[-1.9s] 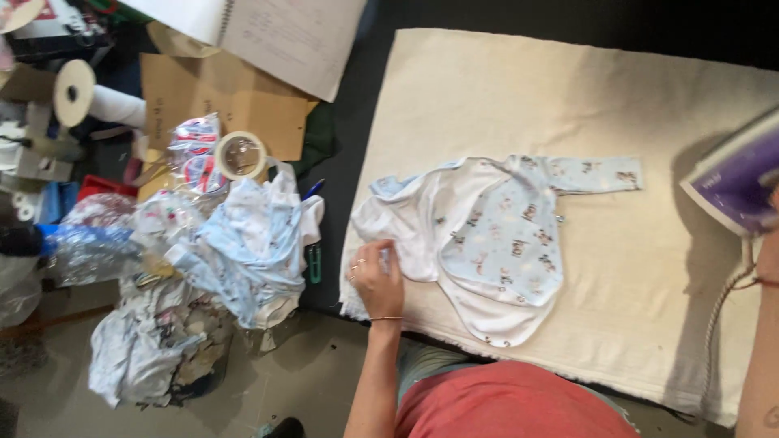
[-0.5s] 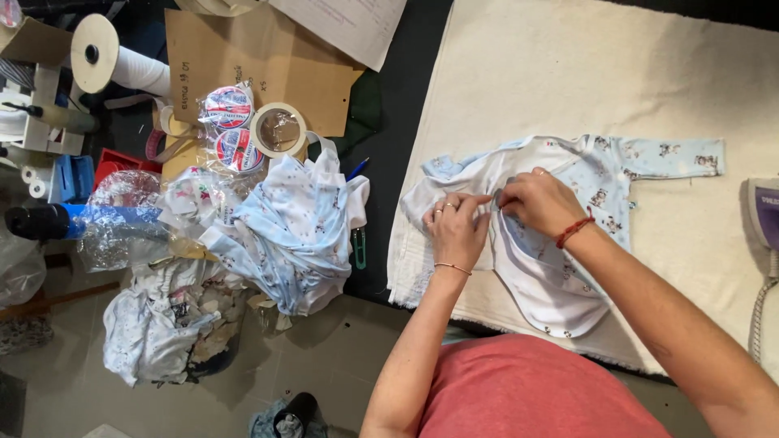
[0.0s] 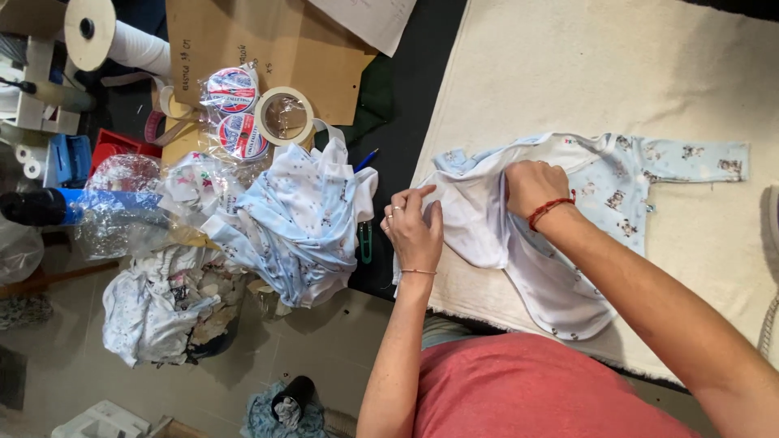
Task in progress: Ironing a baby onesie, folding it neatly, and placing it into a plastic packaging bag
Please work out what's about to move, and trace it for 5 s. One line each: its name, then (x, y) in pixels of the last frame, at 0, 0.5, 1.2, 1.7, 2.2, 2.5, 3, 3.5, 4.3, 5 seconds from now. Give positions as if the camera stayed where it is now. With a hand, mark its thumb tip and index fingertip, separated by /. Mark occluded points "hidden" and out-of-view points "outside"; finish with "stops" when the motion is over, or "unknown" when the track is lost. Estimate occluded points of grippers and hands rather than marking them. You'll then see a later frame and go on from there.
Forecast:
light blue printed baby onesie: (560, 225) (582, 216) (581, 206) (611, 173) (563, 182) (558, 182) (556, 180) (568, 182) (577, 185) (591, 194)
purple and white iron: (772, 229) (772, 229) (772, 229) (772, 229) (772, 229) (772, 229) (772, 229) (772, 229) (772, 229) outside
left hand: (439, 204)/(430, 194) (481, 193)/(469, 182) (479, 159)/(470, 150) (545, 287)/(557, 288) (577, 303)/(579, 280) (578, 286)/(584, 269) (595, 275)/(602, 255) (606, 268)/(619, 258) (605, 258)/(610, 229) (603, 262)/(607, 264)
right hand: (513, 192)/(516, 192) (499, 251)/(503, 233) (648, 67)/(617, 53) (662, 231)/(658, 223) (592, 203)/(618, 170) (629, 186)/(638, 180) (595, 199)/(601, 192) (654, 192)/(660, 195) (681, 239)/(684, 237) outside

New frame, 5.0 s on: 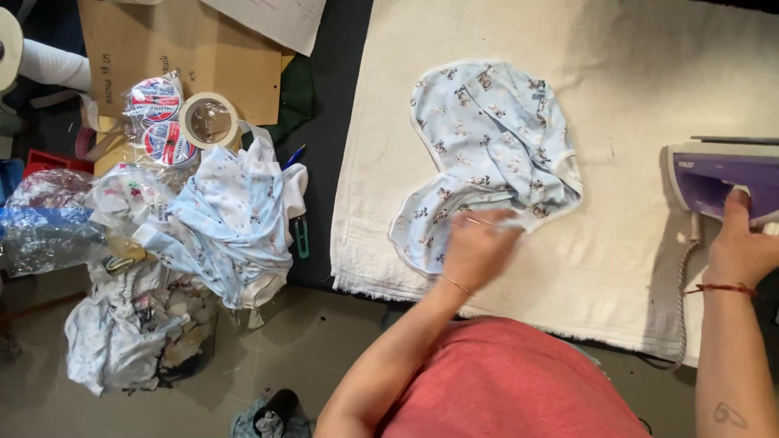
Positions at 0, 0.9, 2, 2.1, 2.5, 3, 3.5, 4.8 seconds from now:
light blue printed baby onesie: (493, 164) (482, 167) stops
purple and white iron: (728, 183) (543, 243) (444, 247) (453, 228) (421, 250) (421, 240) (479, 254) (491, 236)
left hand: (515, 228)/(519, 230) (432, 164)/(424, 170) (384, 224)/(379, 231) (384, 224)/(378, 231) (374, 217)/(372, 219) (357, 219)/(354, 225) (359, 220)/(358, 227) (361, 223)/(360, 228)
right hand: (738, 193)/(737, 206) (541, 254)/(575, 243) (451, 277)/(479, 251) (459, 251)/(475, 231) (421, 275)/(451, 257) (414, 263)/(447, 252) (490, 296)/(502, 268) (483, 240)/(512, 231)

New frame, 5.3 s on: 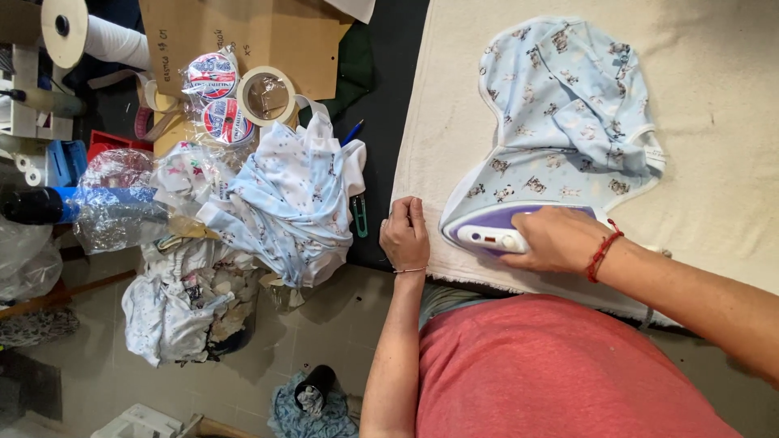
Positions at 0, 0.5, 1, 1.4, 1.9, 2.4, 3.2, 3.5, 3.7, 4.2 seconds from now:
light blue printed baby onesie: (560, 140) (560, 140) (560, 140) (560, 140) (560, 140) (560, 140) (578, 143) (573, 141) (576, 144) (575, 137)
purple and white iron: (511, 234) (502, 233) (539, 197) (640, 214) (563, 189) (530, 240) outside outside outside outside
left hand: (415, 201)/(416, 204) (403, 202)/(410, 203) (404, 203)/(410, 203) (407, 202)/(410, 205) (408, 203)/(414, 205) (410, 201)/(416, 203) (634, 183)/(627, 166) (615, 154)/(611, 155) (566, 156)/(563, 152) (593, 173)/(634, 142)
right hand: (500, 258)/(524, 241) (482, 258)/(507, 238) (524, 197)/(559, 198) (623, 214)/(654, 207) (540, 195)/(578, 193) (504, 263)/(533, 248) outside outside outside (723, 197)/(722, 172)

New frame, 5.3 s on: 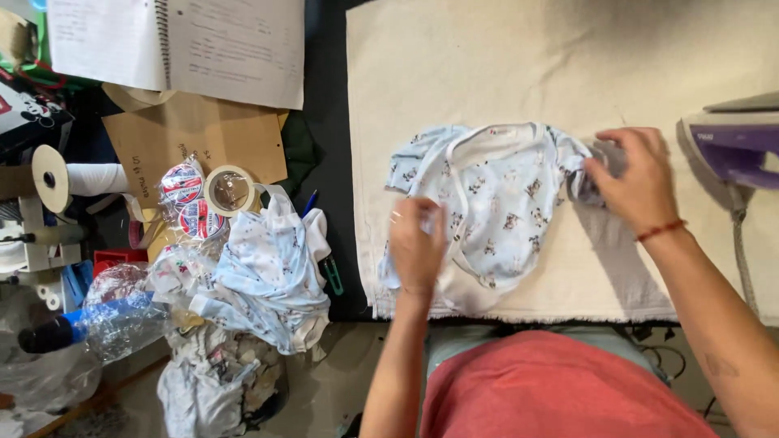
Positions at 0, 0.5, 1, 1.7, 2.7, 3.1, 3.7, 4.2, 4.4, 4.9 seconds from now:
light blue printed baby onesie: (493, 209) (502, 205) (489, 201) (492, 206) (481, 187) (479, 189) (473, 191) (479, 192) stops
left hand: (440, 205)/(433, 209) (499, 206)/(491, 206) (412, 161)/(402, 155) (415, 254)/(422, 253) (422, 116)/(395, 113) (371, 126)/(353, 136) (370, 129)/(351, 109) (408, 136)/(377, 96) (386, 145)/(360, 114) (535, 204)/(537, 192)
right hand: (585, 164)/(598, 140) (560, 209)/(563, 203) (528, 185)/(537, 175) (544, 189)/(527, 183) (467, 112)/(462, 105) (439, 129)/(430, 122) (431, 135)/(421, 112) (442, 154)/(430, 123) (569, 141)/(558, 133) (553, 203)/(554, 195)

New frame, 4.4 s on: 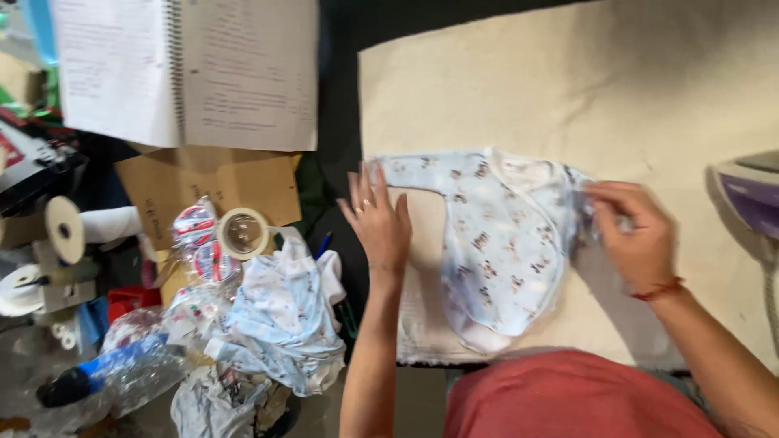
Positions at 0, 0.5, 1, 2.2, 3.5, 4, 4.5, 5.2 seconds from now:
left hand: (405, 195)/(379, 167) (560, 255)/(563, 243) (560, 257)/(557, 245) (578, 265)/(568, 250) (466, 273)/(469, 267) (473, 298)/(481, 298) (445, 306)/(468, 312) (475, 338)/(466, 323)
right hand: (600, 202)/(587, 193) (579, 253)/(580, 245) (574, 249)/(573, 245) (564, 248)/(570, 240) (489, 373)/(492, 352) (514, 346)/(501, 341) (557, 325)/(538, 318) (502, 341)/(502, 337)

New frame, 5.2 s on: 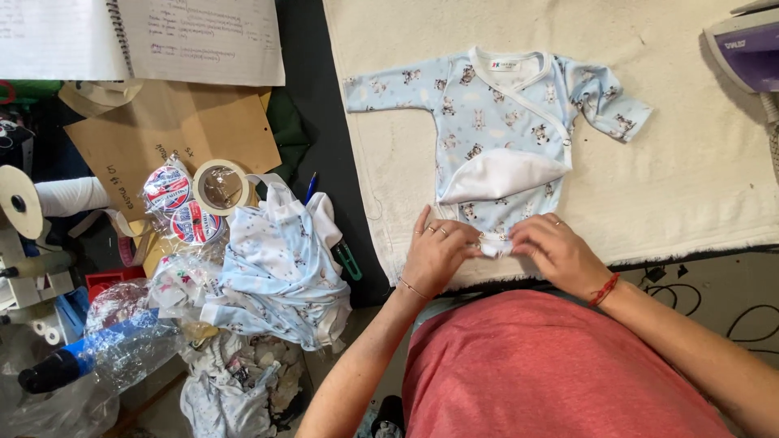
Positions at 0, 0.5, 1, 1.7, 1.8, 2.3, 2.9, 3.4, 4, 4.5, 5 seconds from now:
light blue printed baby onesie: (503, 148) (503, 145) (503, 143) (502, 145) (502, 143) (502, 143) (505, 143) (504, 146) (510, 142) (517, 76) (522, 186)
left hand: (483, 253)/(472, 241) (485, 232)/(477, 227) (480, 232)/(472, 229) (475, 235)/(467, 232) (469, 232)/(464, 231) (467, 234)/(460, 230) (455, 204)/(448, 204) (449, 214)/(462, 224) (451, 66)/(433, 92) (341, 136)/(297, 123) (435, 274)/(445, 271)
right hand: (512, 250)/(511, 247) (504, 244)/(503, 234) (506, 236)/(506, 234) (484, 236)/(486, 233) (483, 233)/(485, 231) (481, 236)/(486, 233) (475, 238)/(482, 226) (549, 202)/(541, 197) (608, 86)/(620, 87) outside (723, 168)/(702, 172)

